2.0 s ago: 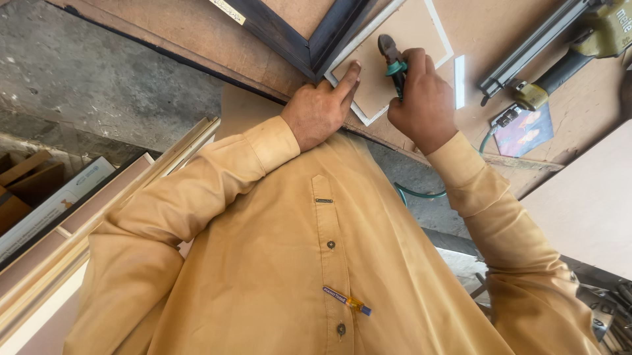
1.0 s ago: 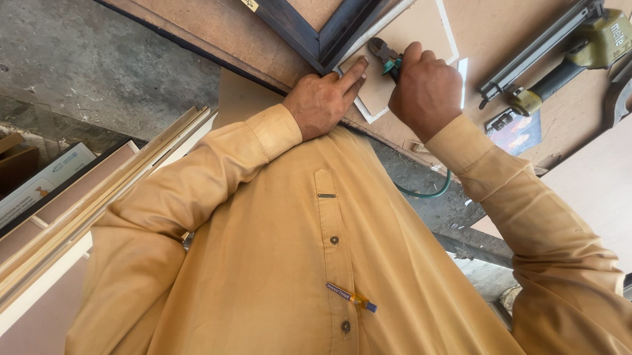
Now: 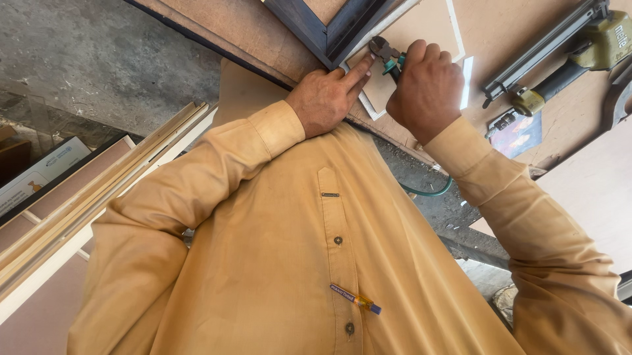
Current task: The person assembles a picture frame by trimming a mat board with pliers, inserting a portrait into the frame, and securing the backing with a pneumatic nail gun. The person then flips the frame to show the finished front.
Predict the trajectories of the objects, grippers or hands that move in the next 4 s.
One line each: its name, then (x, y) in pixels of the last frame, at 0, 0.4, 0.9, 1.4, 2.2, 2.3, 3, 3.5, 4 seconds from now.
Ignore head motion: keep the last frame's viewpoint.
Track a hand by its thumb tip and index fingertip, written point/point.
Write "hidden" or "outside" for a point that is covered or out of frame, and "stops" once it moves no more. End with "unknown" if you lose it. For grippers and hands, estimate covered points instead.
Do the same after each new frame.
green-handled cutting pliers: (395, 63) (397, 63) (393, 65) (416, 72) (467, 90) (459, 91) (461, 95) (452, 117) (396, 80)
left hand: (350, 95)/(361, 73) (350, 96)/(362, 72) (345, 96)/(358, 72) (395, 108)/(396, 65) (438, 118)/(428, 95) (447, 96)/(410, 94) (484, 95)/(432, 91) (441, 156)/(416, 91) (363, 126)/(362, 79)
right hand: (410, 86)/(419, 69) (407, 79)/(417, 66) (414, 82)/(419, 64) (413, 78)/(414, 76) (483, 101)/(448, 98) (478, 107)/(444, 95) (461, 107)/(449, 99) (424, 170)/(430, 87) (405, 109)/(416, 80)

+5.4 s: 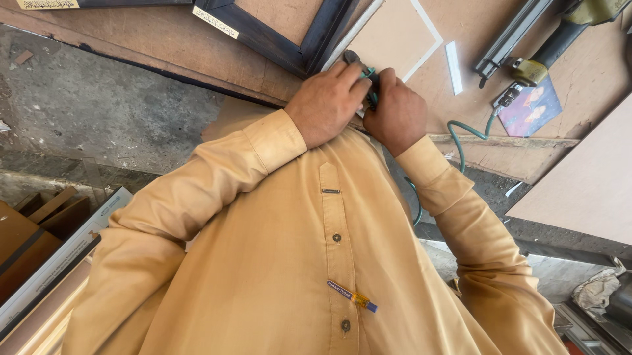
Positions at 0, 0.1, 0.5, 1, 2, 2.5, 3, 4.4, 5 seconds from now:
green-handled cutting pliers: (368, 76) (372, 82) (371, 94) (374, 85) (378, 112) (369, 106) (367, 105) (373, 91) (409, 77)
left hand: (360, 102)/(362, 79) (364, 102)/(369, 72) (354, 101)/(372, 65) (350, 83)/(374, 48) (341, 88)/(353, 62) (369, 99)/(375, 37) (372, 93)/(375, 38) (368, 94)/(371, 41) (370, 76)/(386, 4)
right hand: (370, 104)/(383, 84) (365, 106)/(382, 84) (375, 102)/(376, 85) (373, 97)/(370, 85) (366, 113)/(378, 113) (360, 106)/(374, 108) (357, 104)/(369, 106) (365, 92)/(376, 93) (403, 74)/(411, 76)

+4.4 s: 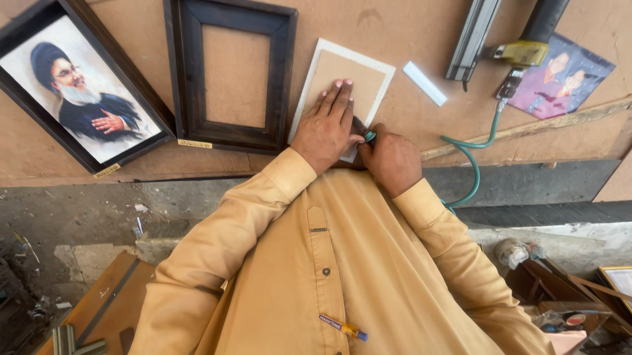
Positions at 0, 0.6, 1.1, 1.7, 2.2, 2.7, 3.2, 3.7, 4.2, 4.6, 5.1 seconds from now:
green-handled cutting pliers: (369, 136) (395, 108) (385, 92) (375, 109) (374, 95) (373, 80) (375, 85) (400, 62) (352, 64) (343, 59) (420, 73)
left hand: (363, 143)/(349, 95) (362, 123)/(348, 58) (359, 118)/(346, 57) (367, 124)/(352, 58) (375, 109)/(364, 56) (383, 89)/(361, 62) (387, 98)/(360, 55) (354, 81)/(339, 38) (336, 105)/(332, 82) (338, 114)/(331, 83) (304, 145)/(313, 120)
right hand: (360, 142)/(374, 135) (392, 113)/(403, 108) (384, 101)/(398, 101) (377, 116)/(392, 114) (375, 107)/(390, 106) (379, 96)/(391, 94) (378, 105)/(392, 102) (401, 73)/(412, 81) (367, 77)/(389, 72) (367, 72)/(394, 63) (434, 72)/(446, 48)

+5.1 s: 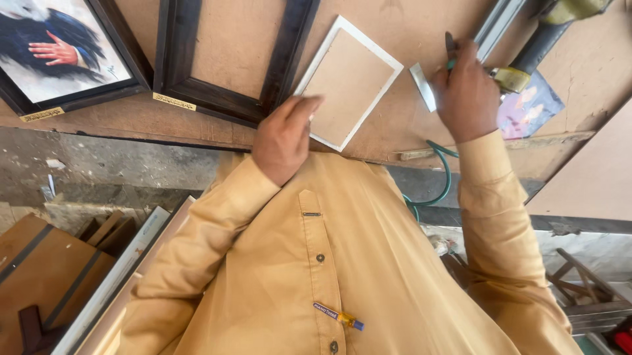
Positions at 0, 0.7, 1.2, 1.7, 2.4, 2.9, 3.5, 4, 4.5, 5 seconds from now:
green-handled cutting pliers: (452, 61) (453, 98) stops
portrait print on backing board: (346, 83) (346, 83) (346, 83) (377, 71) (407, 85) (322, 124) (328, 82) (292, 58) (288, 63) (279, 69)
black wooden picture frame: (235, 35) (235, 35) (248, 43) (239, 88) (239, 88) (239, 88) (251, 68) (280, 58) (282, 66) (277, 70)
left hand: (305, 120)/(320, 94) (248, 119)/(245, 112) (181, 38)/(180, 29) (337, 106)/(348, 59) (328, 67)/(338, 55) (275, 149)/(280, 98) (215, 81)/(179, 40) (231, 71)/(198, 36) (242, 67)/(209, 37) (238, 63)/(210, 39)
right hand: (441, 66)/(457, 44) (380, 92)/(399, 64) (359, 98)/(402, 64) (384, 99)/(407, 76) (415, 115)/(435, 86) (396, 167)/(424, 125) (356, 96)/(351, 89) (324, 63)/(318, 44) (326, 63)/(317, 46) (321, 78)/(320, 41)

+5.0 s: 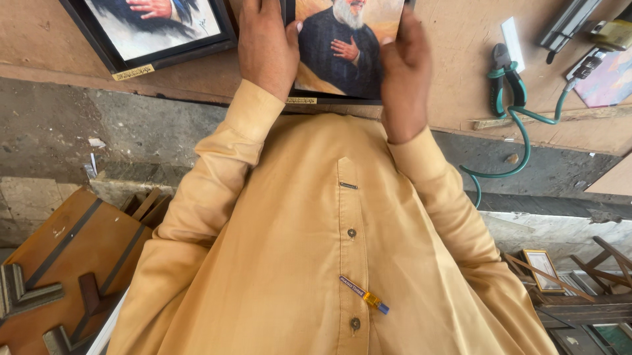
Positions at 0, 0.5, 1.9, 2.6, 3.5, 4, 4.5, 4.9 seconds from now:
portrait print on backing board: (344, 30) (344, 27) (350, 35) stops
black wooden picture frame: (343, 30) (344, 27) (350, 37) stops
left hand: (300, 22)/outside (299, 32)/outside (321, 42)/(307, 10) (322, 41)/(309, 13) (326, 37)/(309, 10) (326, 39)/(310, 10) (325, 45)/(306, 13) (324, 45)/(307, 11)
right hand: (388, 39)/outside (384, 56)/(407, 28) (380, 75)/(402, 29) (387, 73)/(397, 31) (397, 68)/(400, 32) (397, 66)/(401, 32) (384, 66)/(407, 27) (385, 63)/(405, 21)

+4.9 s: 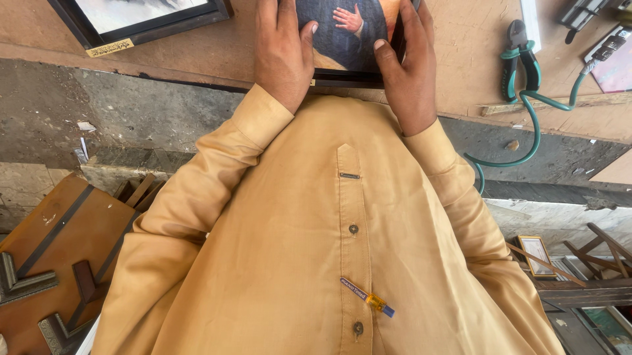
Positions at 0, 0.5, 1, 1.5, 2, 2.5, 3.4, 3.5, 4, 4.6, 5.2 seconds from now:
portrait print on backing board: (346, 16) (349, 17) outside outside outside outside outside (360, 2) (357, 5) (355, 11) (359, 15)
black wooden picture frame: (346, 18) (349, 19) outside outside outside outside outside outside (359, 1) (355, 7) (360, 12)
left hand: (315, 26)/outside (318, 25)/outside (314, 23)/outside (306, 19)/outside (305, 13)/outside (305, 13)/outside (308, 36)/outside (309, 36)/outside (306, 38)/outside (304, 42)/(287, 3) (307, 45)/(290, 8)
right hand: (383, 45)/outside (386, 45)/(408, 0) (383, 46)/outside (399, 47)/outside (392, 37)/(407, 10) (388, 27)/(398, 10) (393, 46)/(410, 8) (397, 47)/(413, 3) (394, 58)/(411, 12) (392, 64)/(405, 19) (392, 70)/(406, 24)

